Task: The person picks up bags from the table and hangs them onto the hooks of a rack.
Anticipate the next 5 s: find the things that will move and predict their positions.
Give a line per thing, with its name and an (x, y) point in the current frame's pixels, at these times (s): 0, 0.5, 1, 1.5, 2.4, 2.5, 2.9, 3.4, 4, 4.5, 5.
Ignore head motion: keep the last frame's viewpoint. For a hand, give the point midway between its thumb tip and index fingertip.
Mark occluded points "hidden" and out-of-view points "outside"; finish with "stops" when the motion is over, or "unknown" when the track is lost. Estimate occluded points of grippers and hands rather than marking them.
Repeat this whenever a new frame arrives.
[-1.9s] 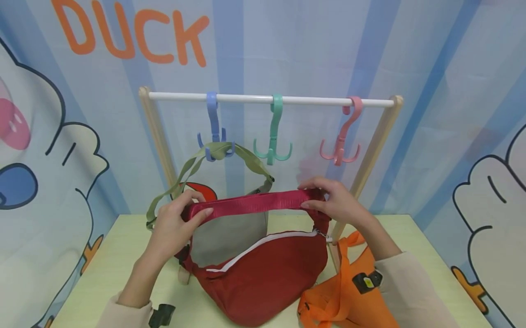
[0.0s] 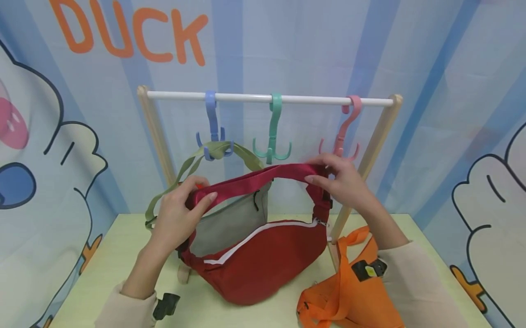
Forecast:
dark red waist bag: (261, 259) (262, 252) (262, 248) (261, 245) (260, 239) (260, 238) (260, 235) stops
left hand: (216, 190) (218, 185) (219, 179) (223, 172) (226, 156) (226, 155) (228, 149) (228, 143) stops
right hand: (301, 171) (304, 165) (305, 160) (308, 154) (309, 145) stops

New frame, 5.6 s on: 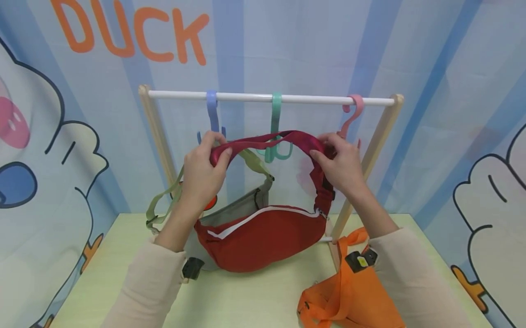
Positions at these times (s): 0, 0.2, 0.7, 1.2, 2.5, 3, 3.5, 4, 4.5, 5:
dark red waist bag: (261, 237) (262, 238) (263, 241) (264, 242) (262, 248) stops
left hand: (231, 149) (231, 150) (234, 153) (236, 154) (243, 154) (241, 157) stops
right hand: (310, 148) (309, 149) (307, 149) (305, 153) (303, 153) (301, 153) (299, 153) (300, 151) (301, 147) (299, 152)

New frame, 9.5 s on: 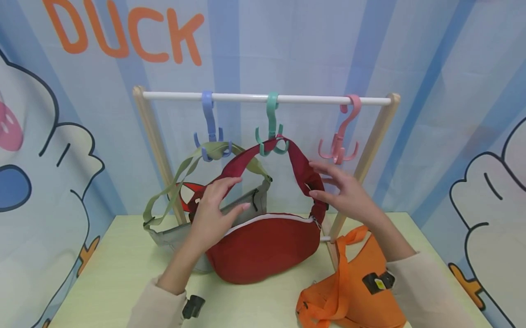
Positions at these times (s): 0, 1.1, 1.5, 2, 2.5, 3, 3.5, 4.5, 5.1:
left hand: (247, 191) (256, 208) (261, 219) (265, 226) (269, 234) (276, 246) (281, 254) (296, 276) (307, 288)
right hand: (306, 177) (311, 186) (313, 195) (315, 209) (318, 222) (322, 231) (328, 241) (332, 257) (332, 261)

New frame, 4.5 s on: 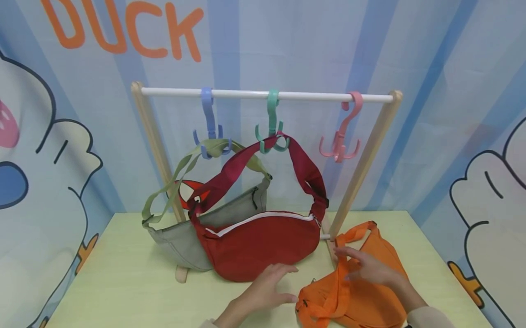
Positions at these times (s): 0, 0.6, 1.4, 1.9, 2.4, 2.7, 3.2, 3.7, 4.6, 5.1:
left hand: (295, 275) (307, 286) (327, 296) (322, 305) (317, 306) (311, 305) (307, 298) (306, 293) (297, 281) (298, 280)
right hand: (331, 255) (332, 259) (334, 261) (336, 262) (337, 264) (338, 264) (343, 266) stops

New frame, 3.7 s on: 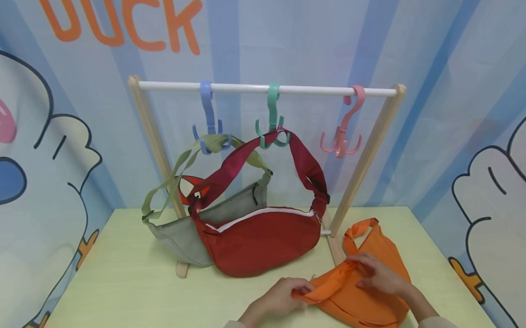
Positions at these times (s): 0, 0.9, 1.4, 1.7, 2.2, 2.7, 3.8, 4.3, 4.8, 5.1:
left hand: (307, 289) (297, 277) (298, 276) (298, 277) (296, 277) (294, 276) (299, 267) (300, 264) (302, 261) (302, 260)
right hand: (343, 262) (342, 260) (344, 259) (344, 260) (346, 259) (346, 258) (344, 254) stops

